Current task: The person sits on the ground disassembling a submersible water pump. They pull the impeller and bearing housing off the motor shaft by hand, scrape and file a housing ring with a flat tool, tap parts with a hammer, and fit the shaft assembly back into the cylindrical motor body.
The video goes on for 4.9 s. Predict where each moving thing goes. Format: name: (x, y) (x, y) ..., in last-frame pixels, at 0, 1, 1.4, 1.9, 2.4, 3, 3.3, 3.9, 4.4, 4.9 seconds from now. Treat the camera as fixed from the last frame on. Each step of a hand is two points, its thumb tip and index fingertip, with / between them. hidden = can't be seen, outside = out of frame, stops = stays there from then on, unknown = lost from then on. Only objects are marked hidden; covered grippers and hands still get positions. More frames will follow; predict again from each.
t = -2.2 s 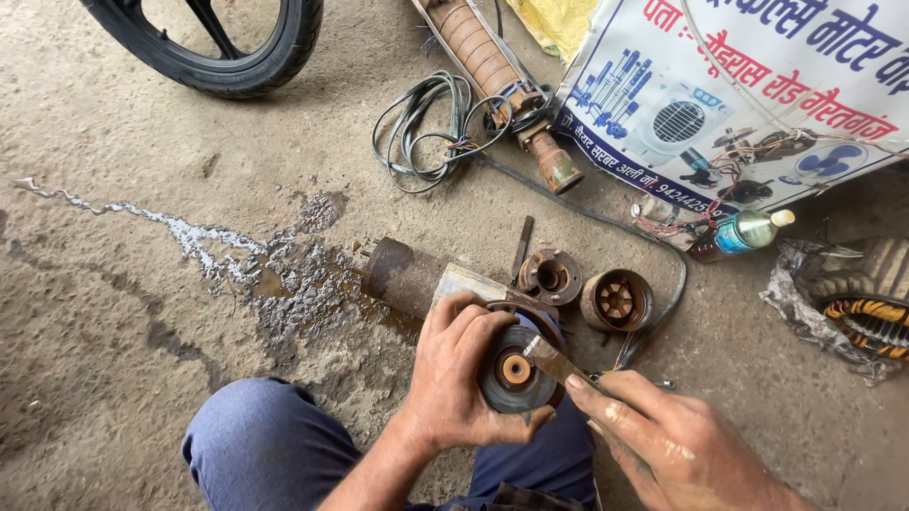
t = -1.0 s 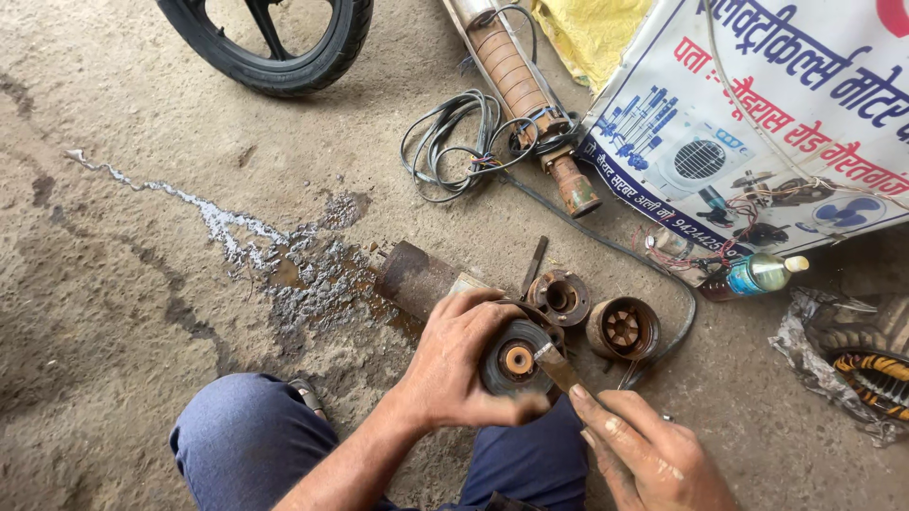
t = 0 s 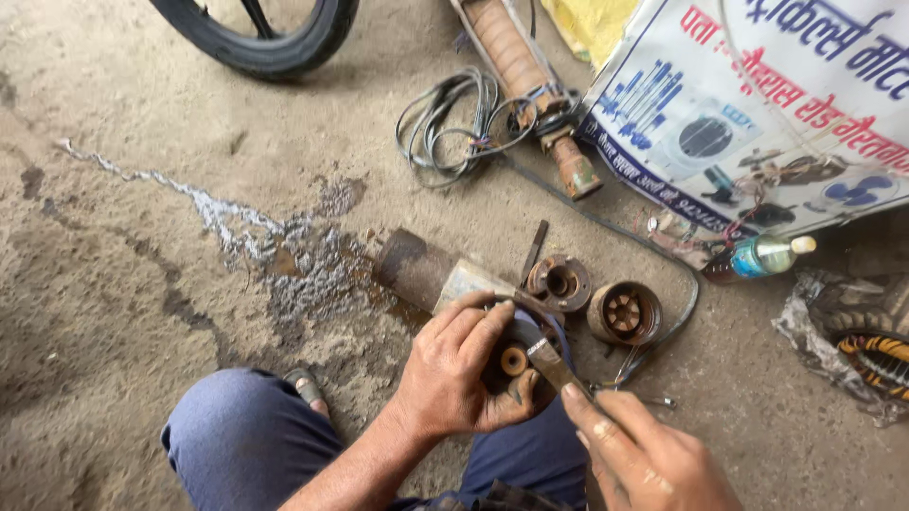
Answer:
flat metal file: (571, 382) (572, 374) (563, 380) (565, 362) (548, 382) (560, 384) (556, 383) (566, 397) (544, 399) (554, 400)
grey thrust bearing disc: (516, 359) (518, 367) (513, 367) (511, 355) (490, 368) (506, 374) (507, 372) (509, 383) (489, 383) (493, 382)
rusty spoked bearing housing: (516, 352) (517, 360) (512, 362) (504, 352) (491, 364) (504, 370) (506, 367) (505, 376) (486, 377) (491, 377)
rotor shaft: (513, 361) (517, 367) (511, 367) (511, 355) (486, 371) (504, 376) (506, 373) (507, 384) (485, 386) (489, 387)
left hand: (531, 375)/(507, 304) (530, 383)/(520, 307) (517, 391)/(529, 311) (535, 367)/(499, 304) (512, 378)/(483, 298) (524, 393)/(509, 288) (535, 393)/(517, 294) (516, 408)/(505, 324) (504, 397)/(490, 324) (510, 397)/(479, 295)
right hand: (591, 442)/(570, 393) (605, 431)/(571, 380) (579, 431)/(563, 386) (598, 426)/(568, 371) (573, 437)/(551, 390) (585, 440)/(565, 395) (575, 437)/(564, 397) (611, 459)/(572, 404) (567, 451)/(547, 407) (576, 449)/(555, 407)

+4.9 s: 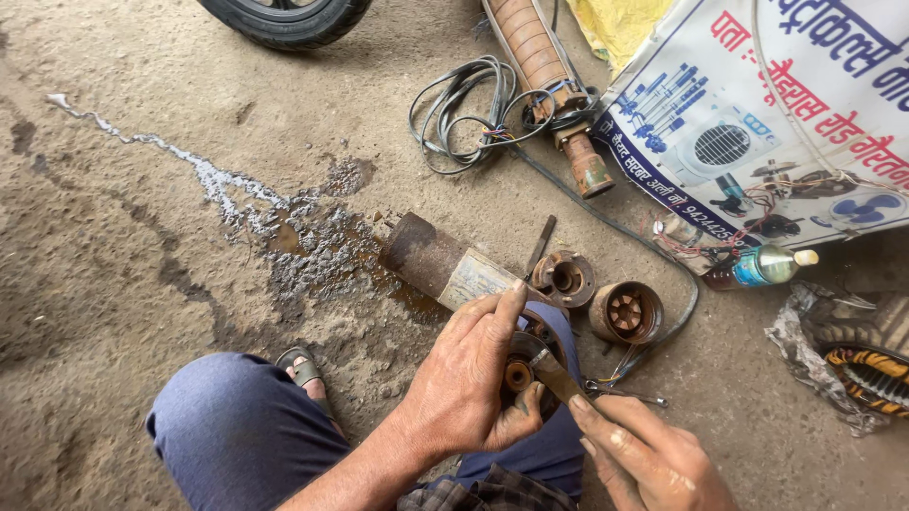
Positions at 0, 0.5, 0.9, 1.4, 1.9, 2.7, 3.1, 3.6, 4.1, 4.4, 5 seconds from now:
flat metal file: (572, 393) (575, 390) (572, 384) (579, 384) (578, 383) (593, 400) (632, 341) (589, 431) (607, 436) (623, 439) (623, 439)
grey thrust bearing disc: (521, 372) (520, 377) (516, 374) (524, 385) (520, 380) (531, 397) (535, 385) (497, 338) (478, 351) (487, 354) (483, 359)
rusty spoked bearing housing: (520, 366) (518, 372) (515, 370) (522, 378) (518, 375) (527, 387) (526, 374) (498, 344) (480, 358) (485, 361) (486, 364)
rotor shaft: (517, 376) (517, 380) (515, 377) (523, 386) (518, 380) (529, 398) (512, 370) (493, 336) (486, 342) (482, 346) (481, 359)
left hand: (535, 388)/(514, 284) (533, 390)/(522, 288) (534, 386)/(523, 289) (535, 400)/(541, 297) (536, 401)/(532, 338) (548, 414)/(540, 360) (543, 388)/(523, 365) (483, 314)/(484, 311) (466, 306)/(485, 280) (469, 315)/(479, 312) (479, 361)/(476, 301)
right hand: (592, 443)/(576, 401) (622, 449)/(583, 399) (613, 440)/(580, 394) (630, 441)/(581, 393) (612, 424)/(574, 384) (658, 461)/(601, 409) (623, 361)/(634, 322) (589, 400)/(600, 383) (476, 335)/(480, 297) (493, 350)/(503, 317) (513, 330)/(518, 324)

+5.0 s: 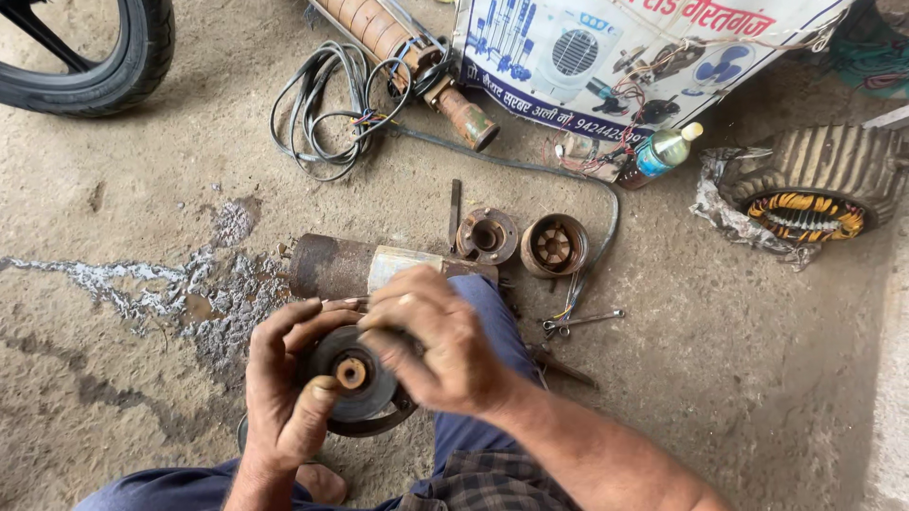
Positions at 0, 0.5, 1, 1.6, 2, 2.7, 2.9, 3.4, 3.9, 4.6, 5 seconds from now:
grey thrust bearing disc: (351, 373) (350, 381) (337, 369) (398, 330) (403, 323) (411, 338) (395, 324) (409, 323) (376, 308) (351, 319) (384, 331)
rusty spoked bearing housing: (358, 376) (357, 374) (376, 354) (391, 338) (400, 327) (405, 338) (385, 330) (402, 329) (372, 317) (351, 329) (376, 342)
rotor shaft: (351, 373) (347, 382) (337, 369) (398, 328) (404, 321) (412, 334) (395, 322) (410, 321) (377, 306) (350, 318) (383, 330)
left hand: (340, 380)/(333, 315) (317, 415)/(317, 294) (326, 440)/(308, 271) (287, 316)/(312, 283) (303, 309)/(345, 337) (293, 339)/(339, 336) (289, 336)/(336, 337) (288, 343)/(324, 332) (277, 322)/(321, 326) (258, 342)/(304, 341) (275, 346)/(322, 357)
right hand: (372, 332)/(378, 323) (571, 251)/(580, 242) (386, 360)/(375, 323) (451, 281)/(419, 276) (463, 270)/(451, 263) (467, 266)/(442, 265) (448, 261)/(430, 265) (444, 251)/(426, 259) (432, 250)/(412, 246) (405, 262)/(381, 267) (436, 278)/(413, 272)

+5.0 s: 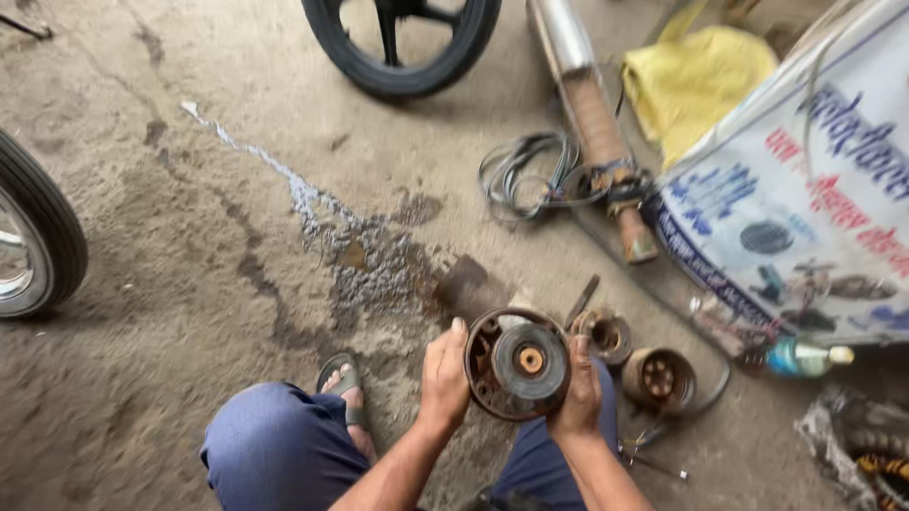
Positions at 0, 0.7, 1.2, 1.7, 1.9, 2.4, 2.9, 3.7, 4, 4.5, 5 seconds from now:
grey thrust bearing disc: (530, 361) (527, 358) (514, 358) (512, 372) (507, 373) (507, 349) (521, 341) (513, 339) (501, 337) (505, 335) (500, 326)
rusty spoked bearing housing: (518, 365) (521, 363) (510, 364) (503, 372) (500, 375) (501, 353) (517, 346) (510, 346) (494, 349) (497, 346) (499, 334)
rotor shaft: (530, 359) (529, 357) (516, 357) (512, 370) (507, 372) (508, 349) (521, 339) (513, 337) (501, 337) (505, 335) (500, 326)
left hand: (457, 320)/(479, 350) (454, 326)/(488, 345) (440, 330)/(485, 340) (439, 338)/(472, 353) (436, 337)/(474, 348) (437, 318)/(481, 326) (439, 312)/(482, 323) (440, 316)/(480, 329) (430, 319)/(472, 326) (433, 317)/(474, 321) (427, 308)/(465, 315)
right hand: (591, 345)/(564, 330) (603, 342)/(566, 329) (588, 335)/(546, 329) (573, 343)/(527, 338) (575, 338)/(529, 335) (575, 319)/(541, 319) (584, 310)/(551, 310) (569, 316)/(545, 312) (559, 318)/(532, 310) (559, 313)/(532, 313) (559, 305)/(533, 304)

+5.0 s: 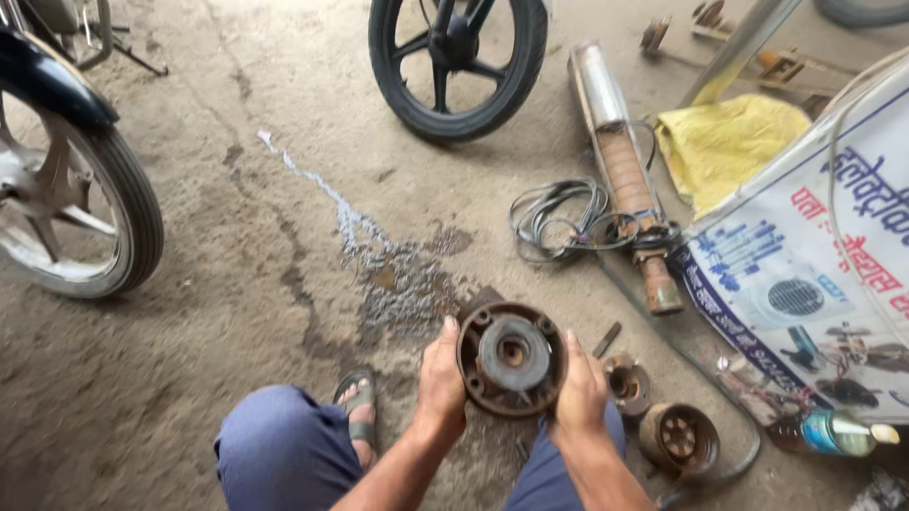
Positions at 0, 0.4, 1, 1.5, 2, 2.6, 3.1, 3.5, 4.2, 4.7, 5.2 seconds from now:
grey thrust bearing disc: (513, 352) (514, 352) (518, 365) (517, 358) (596, 338) (646, 372) (696, 444) (687, 446) (681, 435) stops
rusty spoked bearing housing: (511, 359) (506, 362) (517, 370) (513, 364) (517, 367) (486, 380) (447, 388) (457, 389) (503, 386) (506, 371) (520, 373)
rotor shaft: (513, 352) (514, 352) hidden hidden hidden hidden (455, 386) (466, 387) (501, 383) (504, 370) (482, 363)
left hand: (445, 325)/(480, 337) (447, 327)/(485, 338) (444, 330)/(486, 341) (442, 326)/(487, 333) (447, 326)/(489, 336) (418, 336)/(461, 337) (391, 340)/(432, 346) (412, 338)/(473, 354) (432, 343)/(472, 354) (439, 330)/(480, 341) (459, 338)/(476, 343)
right hand: (572, 339)/(547, 336) (568, 341)/(537, 338) (585, 347)/(551, 345) (521, 410)/(548, 300) (591, 378)/(583, 263) (689, 382)/(653, 337) (677, 445)/(729, 459) (663, 457)/(712, 427) (591, 406)/(594, 363) (497, 457)/(539, 320) (497, 443)/(507, 327)

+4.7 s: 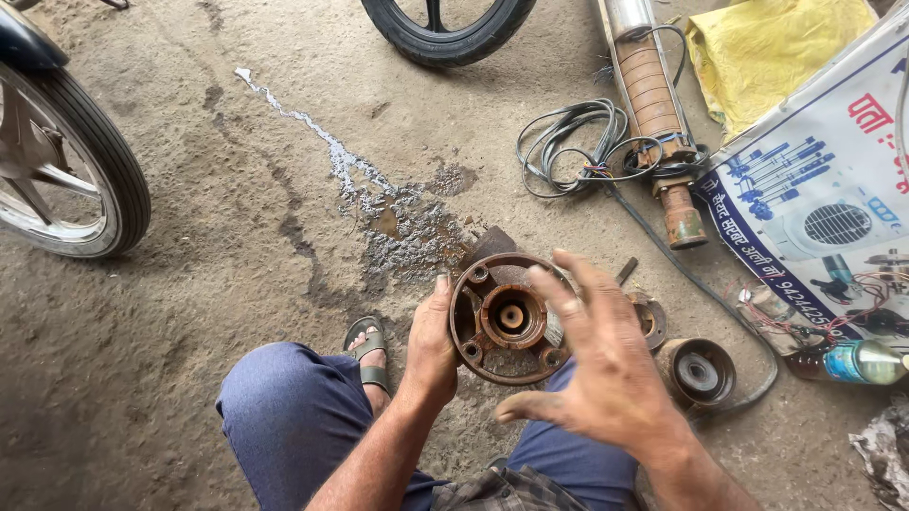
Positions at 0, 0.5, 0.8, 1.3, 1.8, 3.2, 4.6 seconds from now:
rusty spoked bearing housing: (513, 318) (527, 321) (528, 331) (697, 336) (730, 422) (715, 458) (720, 455)
rotor shaft: (511, 317) (488, 309) (501, 339) (505, 323) (457, 295) (431, 308) (507, 343)
left hand: (439, 277)/(485, 287) (462, 284)/(481, 288) (526, 351)/(514, 311) (521, 357)/(505, 300) (481, 326)/(460, 297) (460, 336)/(442, 294) (509, 374)/(504, 314)
right hand: (503, 411)/(548, 264) (504, 391)/(512, 272) (508, 392)/(517, 284) (637, 416)/(772, 239) (714, 406)/(770, 387) (701, 423)/(741, 419) (494, 372)/(518, 317)

